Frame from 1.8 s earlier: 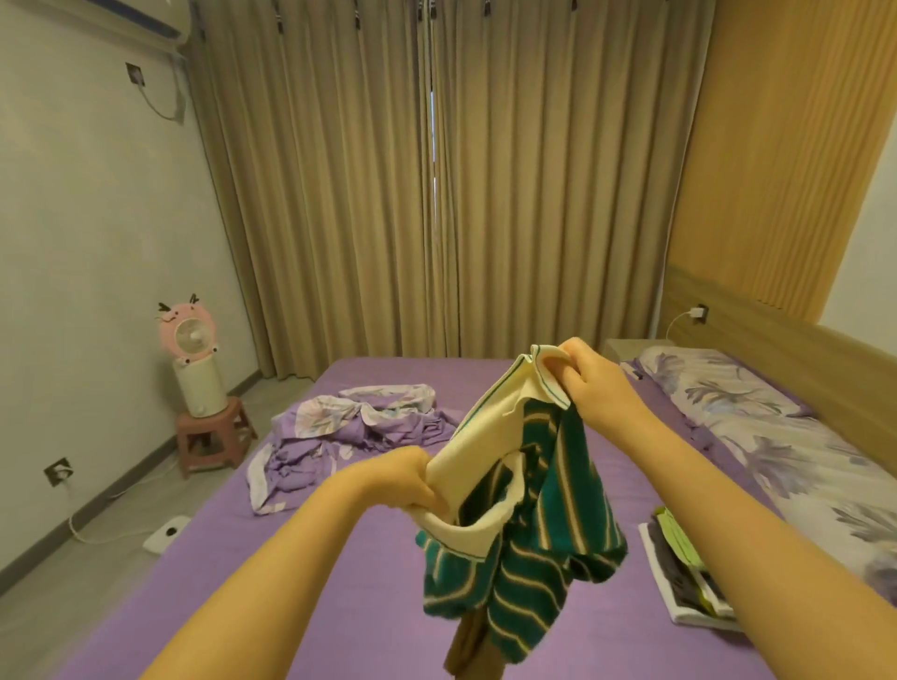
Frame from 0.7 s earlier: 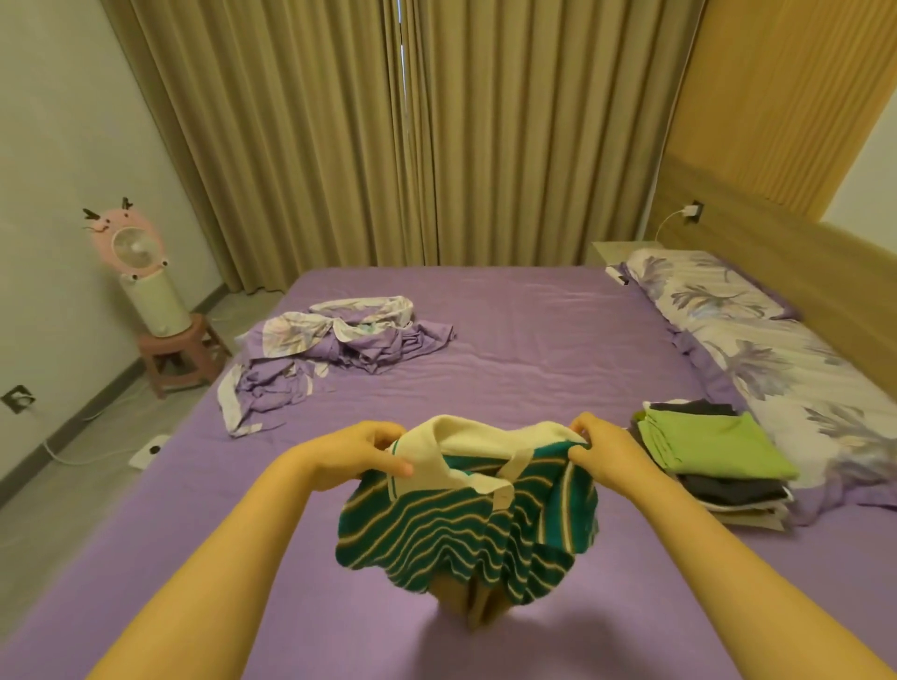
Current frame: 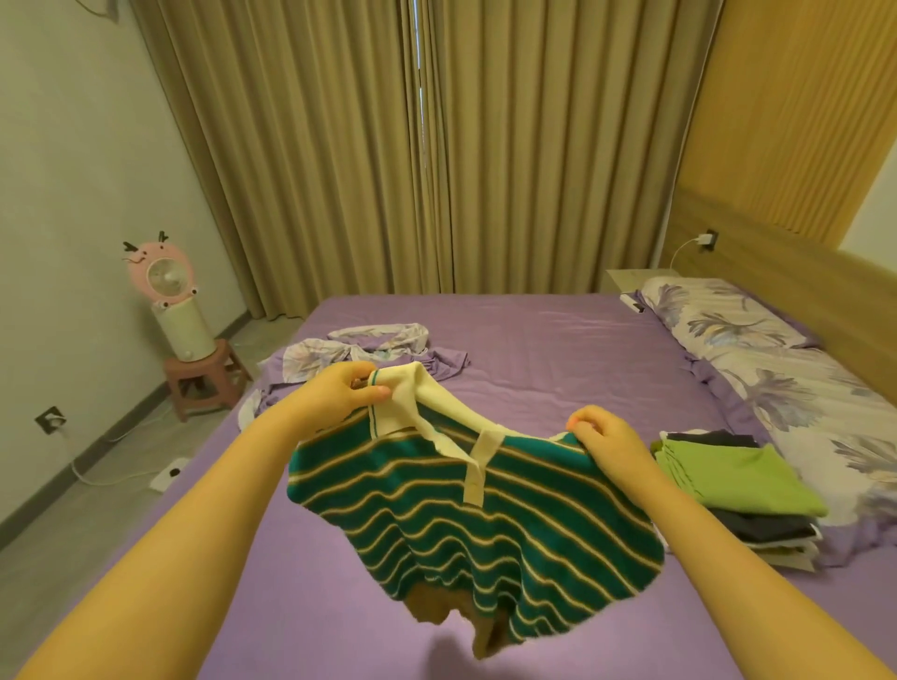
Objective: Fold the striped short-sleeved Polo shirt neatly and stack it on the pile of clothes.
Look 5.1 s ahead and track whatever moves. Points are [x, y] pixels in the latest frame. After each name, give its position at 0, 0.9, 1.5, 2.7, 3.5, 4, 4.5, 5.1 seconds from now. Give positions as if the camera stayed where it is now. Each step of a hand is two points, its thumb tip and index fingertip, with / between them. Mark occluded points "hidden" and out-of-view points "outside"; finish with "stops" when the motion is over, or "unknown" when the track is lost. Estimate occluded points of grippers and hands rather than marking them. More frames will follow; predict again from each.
green striped polo shirt: [476, 512] [473, 542] [480, 613] [485, 582] [484, 579] [486, 567] [487, 562] [485, 571]
left hand: [391, 386]/[386, 393] [375, 444]/[334, 459] [414, 517]/[401, 538] [437, 495]/[434, 484] [484, 506]/[487, 500] [489, 488]/[490, 493] [475, 480]/[482, 481] [470, 484]/[477, 485]
right hand: [565, 418]/[568, 439] [556, 469]/[571, 477] [554, 543]/[554, 546] [539, 501]/[540, 510] [507, 494]/[497, 474] [526, 501]/[518, 502] [517, 501]/[517, 488] [528, 497]/[527, 499]

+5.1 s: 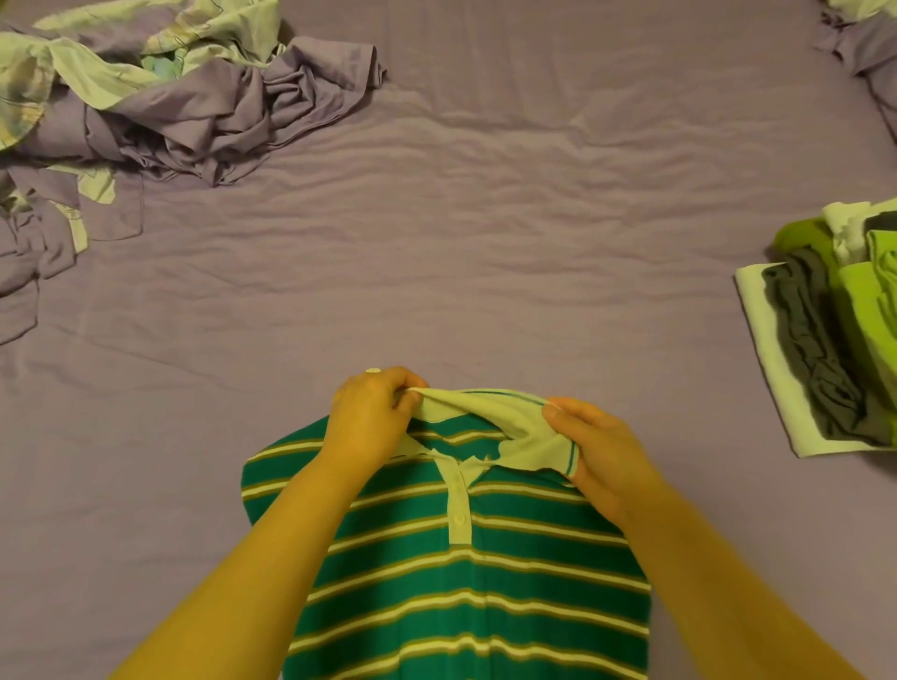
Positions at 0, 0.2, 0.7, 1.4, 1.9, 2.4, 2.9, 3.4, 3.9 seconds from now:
green striped polo shirt: [462, 561] [465, 561] [468, 556] [467, 569] [470, 593] [470, 593] [470, 593] [470, 593] [469, 606]
left hand: [413, 384]/[428, 385] [476, 419]/[491, 372] [501, 360]/[502, 358] [545, 491]/[539, 431] [473, 575]/[442, 517] [384, 539]/[347, 462] [401, 569]/[369, 513] outside outside
right hand: [544, 404]/[538, 397] [547, 412]/[545, 392] [544, 430]/[559, 389] [613, 414]/[632, 411] [494, 550]/[509, 510] [516, 491]/[538, 435] [479, 632]/[491, 565] outside outside

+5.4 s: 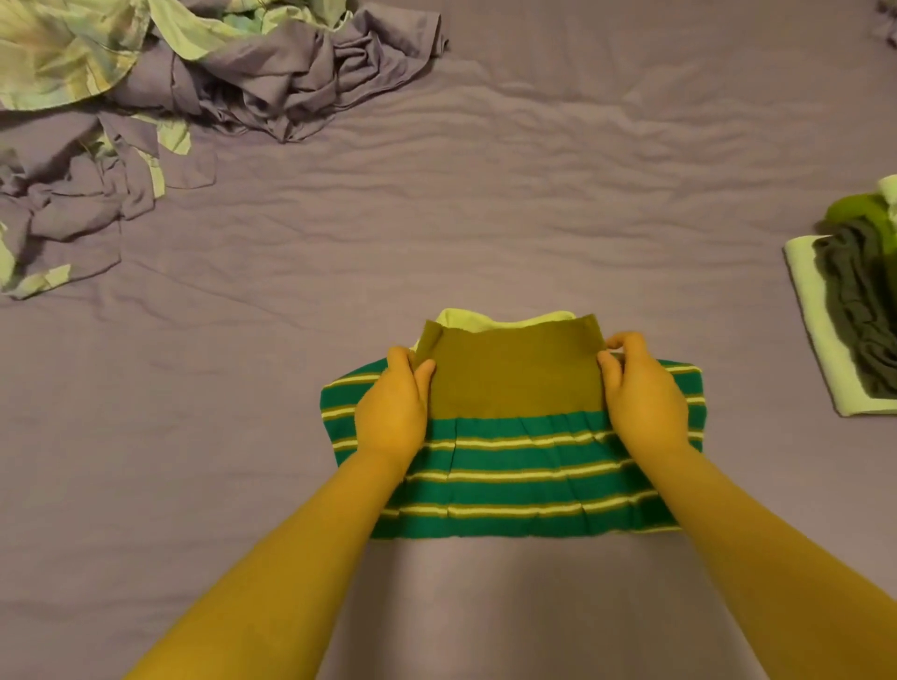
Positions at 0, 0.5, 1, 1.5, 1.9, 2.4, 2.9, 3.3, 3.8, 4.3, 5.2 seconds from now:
green striped polo shirt: [514, 437] [509, 430] [509, 430] [505, 433] [492, 433] [442, 447] [439, 445] [452, 436] [483, 455] [819, 461] outside
left hand: [428, 357]/[414, 363] [535, 531]/[527, 480] [668, 569]/[639, 500] [723, 527]/[689, 496] [613, 479]/[599, 444] [359, 500]/[357, 482] [360, 433]/[320, 424] [396, 402]/[359, 418] [415, 420]/[423, 434] [776, 425]/[781, 438] unknown
right hand: [603, 348]/[606, 346] [606, 458]/[618, 413] [674, 444]/[683, 395] [673, 386]/[661, 359] [615, 365]/[614, 351] [376, 380]/[382, 360] [391, 399]/[381, 380] [477, 417]/[509, 389] [513, 419]/[514, 419] outside unknown

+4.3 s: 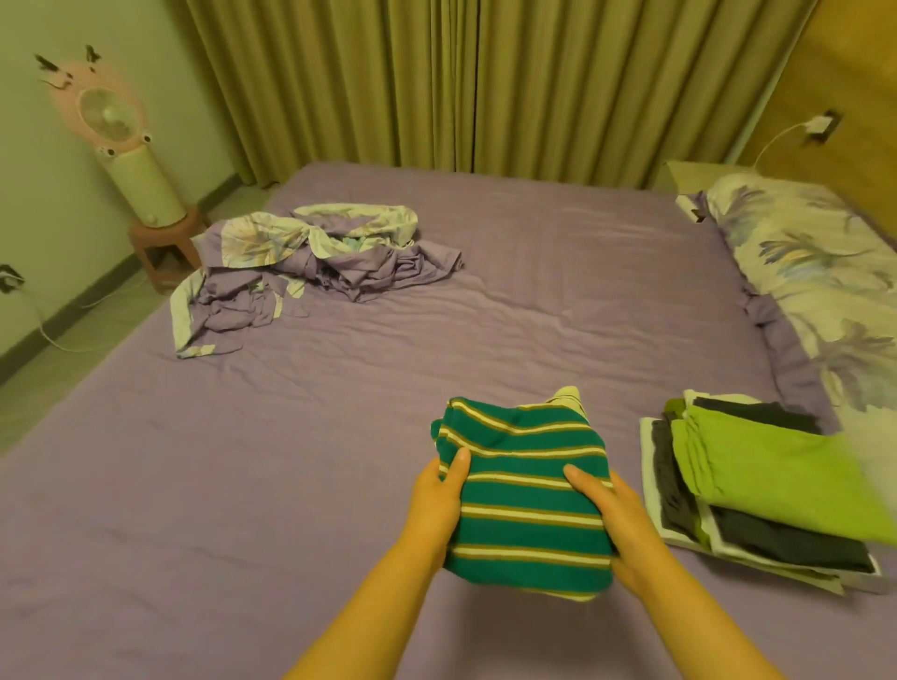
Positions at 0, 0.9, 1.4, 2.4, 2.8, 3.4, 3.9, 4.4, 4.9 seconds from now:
green striped polo shirt: [527, 498] [834, 524] [861, 495] [737, 494] [740, 493] [821, 512] outside outside outside
pile of folded clothes: [757, 484] [757, 484] [731, 507] [675, 555] [676, 558] [721, 568] [851, 671] outside outside
left hand: [463, 447]/[475, 459] [790, 442]/[800, 469] [842, 424]/[854, 437] [726, 443]/[669, 446] [740, 439]/[685, 443] [810, 452]/[777, 460] outside outside outside
right hand: [566, 471]/[562, 462] outside outside [798, 468]/[814, 487] [803, 470]/[790, 492] outside/[880, 518] outside outside outside

